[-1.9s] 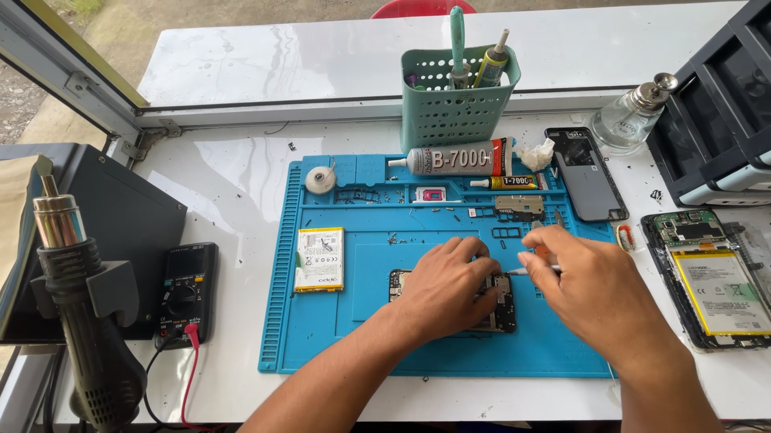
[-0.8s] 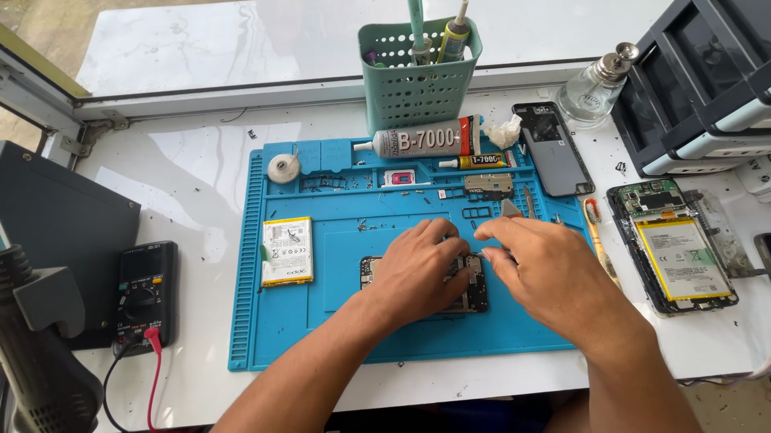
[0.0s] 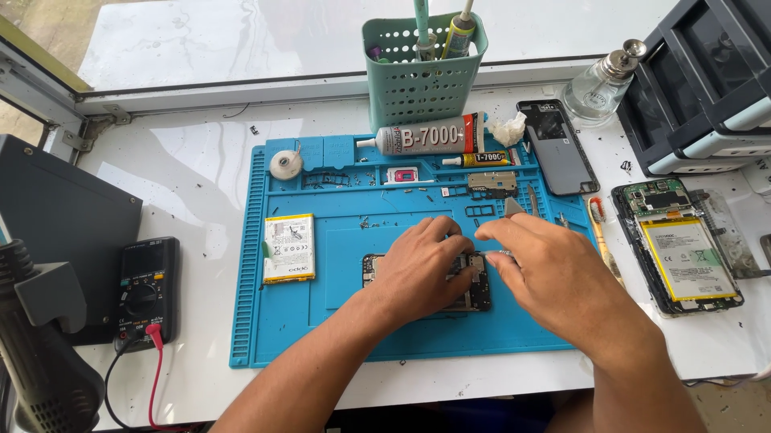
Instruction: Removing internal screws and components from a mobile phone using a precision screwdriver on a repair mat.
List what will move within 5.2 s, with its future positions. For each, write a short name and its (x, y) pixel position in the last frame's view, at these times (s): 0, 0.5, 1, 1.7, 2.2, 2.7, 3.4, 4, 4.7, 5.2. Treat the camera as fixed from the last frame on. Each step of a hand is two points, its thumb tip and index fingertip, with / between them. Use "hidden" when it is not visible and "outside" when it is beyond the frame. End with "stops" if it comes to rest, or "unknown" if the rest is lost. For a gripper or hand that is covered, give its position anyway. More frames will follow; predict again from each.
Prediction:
silver precision screwdriver: (511, 253) (517, 251) (512, 248) (509, 251) (522, 251) (517, 251) (526, 250) (521, 250) (526, 247) (537, 233)
left hand: (477, 270)/(469, 248) (478, 269)/(468, 249) (475, 270)/(468, 248) (476, 271)/(470, 248) (477, 270)/(471, 249) (477, 271)/(470, 249) (476, 270)/(469, 249) (459, 257)/(467, 249) (464, 248)/(463, 243) (425, 216)/(424, 213)
right hand: (493, 257)/(479, 237) (490, 245)/(508, 234) (483, 250)/(498, 226) (491, 255)/(478, 240) (486, 250)/(512, 235) (495, 255)/(485, 224) (501, 249)/(503, 227) (506, 252)/(495, 231) (508, 247)/(498, 227) (523, 228)/(521, 214)

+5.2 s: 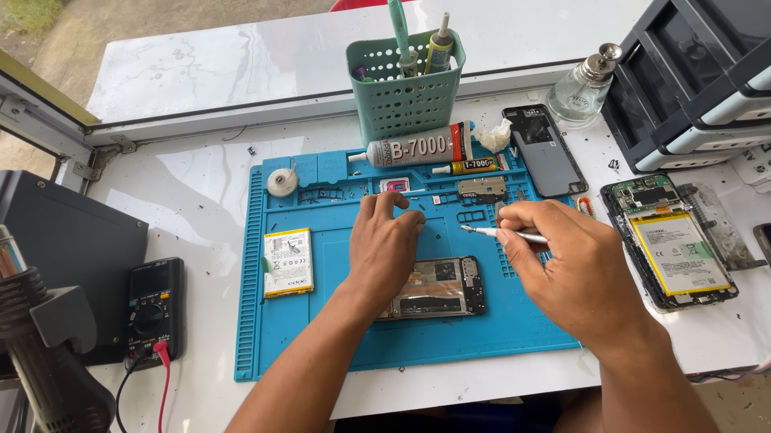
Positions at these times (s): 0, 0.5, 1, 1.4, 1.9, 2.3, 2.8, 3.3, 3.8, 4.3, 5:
silver precision screwdriver: (520, 236) (524, 237) (524, 258) (526, 257) (519, 263) (511, 267) (496, 268) (514, 266) (508, 272) (506, 270) (486, 258)
left hand: (420, 224)/(419, 221) (409, 230)/(419, 214) (465, 273)/(464, 246) (469, 290)/(470, 258) (470, 289)/(470, 257) (471, 289)/(470, 257) (471, 290)/(470, 256) (473, 291)/(472, 256) (473, 291)/(472, 256) (491, 281)/(493, 290) (497, 272)/(485, 274)
right hand: (507, 232)/(504, 218) (508, 232)/(504, 223) (511, 260)/(506, 256) (513, 258)/(509, 252) (512, 255)/(503, 246) (495, 258)/(510, 254) (482, 267)/(478, 251) (490, 252)/(511, 230) (500, 263)/(493, 262) (503, 257)/(495, 236) (496, 247)/(477, 245)

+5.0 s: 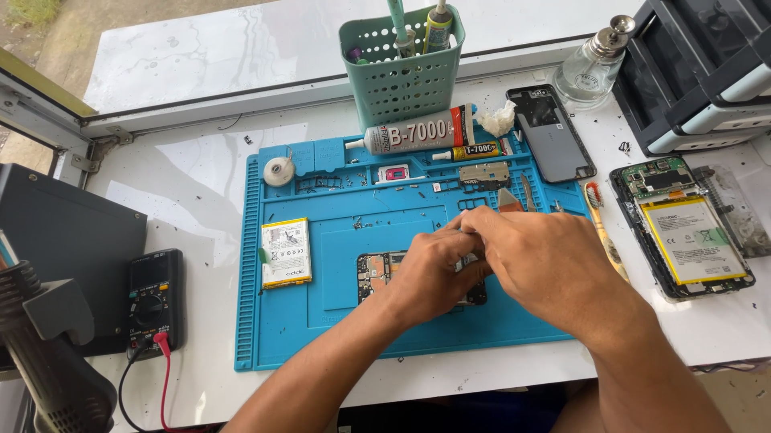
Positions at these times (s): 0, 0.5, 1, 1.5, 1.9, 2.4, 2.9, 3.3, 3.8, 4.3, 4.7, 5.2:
silver precision screwdriver: (484, 247) (480, 251) (525, 260) (524, 256) (530, 258) (524, 257) (526, 256) (526, 257) (524, 252) (518, 255) (519, 256) (519, 261)
left hand: (496, 261)/(484, 263) (492, 262)/(490, 267) (470, 267)/(476, 247) (475, 283)/(477, 256) (476, 285)/(475, 255) (474, 285)/(474, 256) (475, 287)/(474, 257) (476, 287)/(475, 258) (477, 287)/(476, 256) (477, 286)/(477, 256) stops
right hand: (495, 235)/(475, 233) (484, 240)/(483, 235) (497, 264)/(505, 235) (499, 252)/(509, 234) (499, 262)/(512, 228) (495, 269)/(501, 228) (505, 260)/(498, 233) (496, 257)/(502, 236) (494, 256)/(500, 231) (490, 259)/(493, 226) (490, 255)/(496, 229) (501, 257)/(495, 239)

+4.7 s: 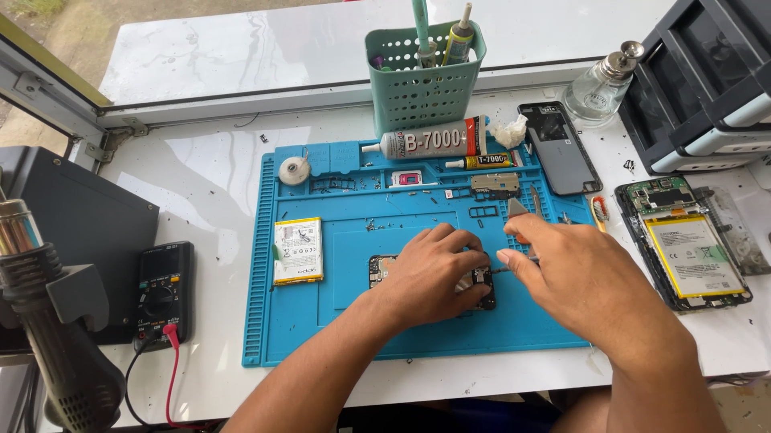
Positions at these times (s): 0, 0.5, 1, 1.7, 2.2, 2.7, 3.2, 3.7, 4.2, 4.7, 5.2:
left hand: (488, 291)/(488, 262) (487, 292)/(490, 267) (487, 291)/(492, 267) (488, 289)/(492, 269) (486, 288)/(491, 268) (480, 273)/(488, 266) (477, 270)/(487, 266) (481, 277)/(487, 263) (436, 217)/(436, 213) (436, 220)/(435, 216) (443, 228)/(443, 223)
right hand: (505, 260)/(511, 235) (515, 263)/(509, 245) (514, 264)/(518, 248) (515, 274)/(518, 253) (513, 269)/(523, 242) (520, 276)/(527, 246) (520, 276)/(523, 247) (520, 275)/(525, 249) (523, 269)/(527, 244) (525, 271)/(527, 247) (522, 272)/(524, 251)

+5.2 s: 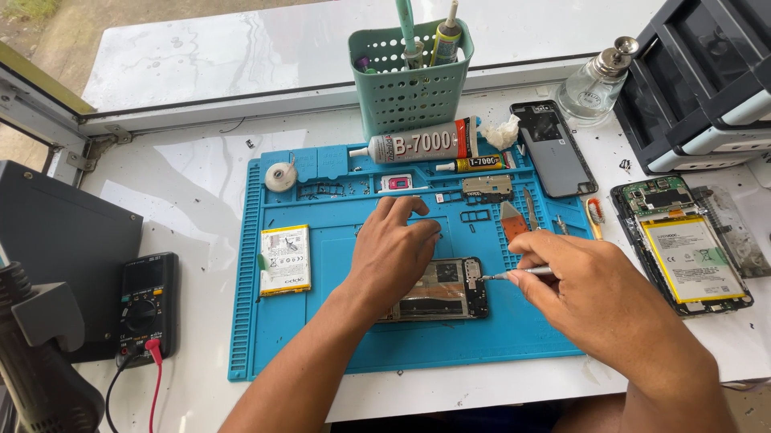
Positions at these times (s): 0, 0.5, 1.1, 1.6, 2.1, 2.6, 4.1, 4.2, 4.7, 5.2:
silver precision screwdriver: (535, 272) (535, 272) (533, 270) (541, 274) (544, 273) (544, 273) (511, 280) (506, 282) (515, 284) (494, 283)
left hand: (434, 234)/(434, 228) (463, 261)/(454, 248) (471, 281)/(467, 259) (468, 280)/(464, 258) (467, 280)/(463, 258) (466, 282)/(464, 258) (469, 283)/(465, 262) (469, 284)/(465, 263) (477, 292)/(479, 265) (478, 290)/(487, 302)
right hand: (514, 281)/(516, 258) (512, 280)/(512, 258) (505, 269)/(515, 247) (514, 275)/(518, 255) (515, 272)/(518, 253) (519, 271)/(520, 249) (498, 280)/(506, 277) (498, 279)/(500, 277) (503, 279)/(491, 249) (500, 275)/(493, 263)

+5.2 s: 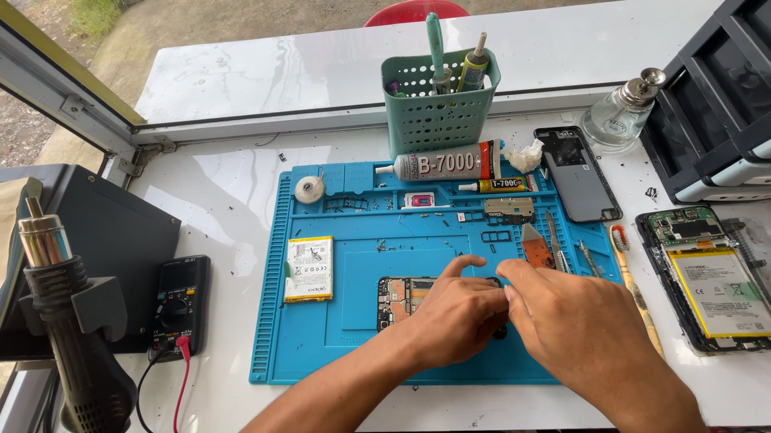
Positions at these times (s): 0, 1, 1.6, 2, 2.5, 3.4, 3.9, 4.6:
silver precision screwdriver: (512, 302) (516, 303) (534, 307) (542, 308) (539, 309) (545, 307) stops
left hand: (496, 309)/(504, 321) (511, 315)/(509, 315) (505, 318)/(514, 291) (504, 323)/(506, 304) (505, 324)/(503, 308) (506, 340)/(505, 300) stops
right hand: (519, 295)/(512, 282) (517, 298)/(509, 271) (522, 306)/(516, 285) (522, 302)/(531, 257) (522, 312)/(513, 281) (521, 303)/(548, 296) (524, 294)/(545, 284) (527, 298)/(542, 296)

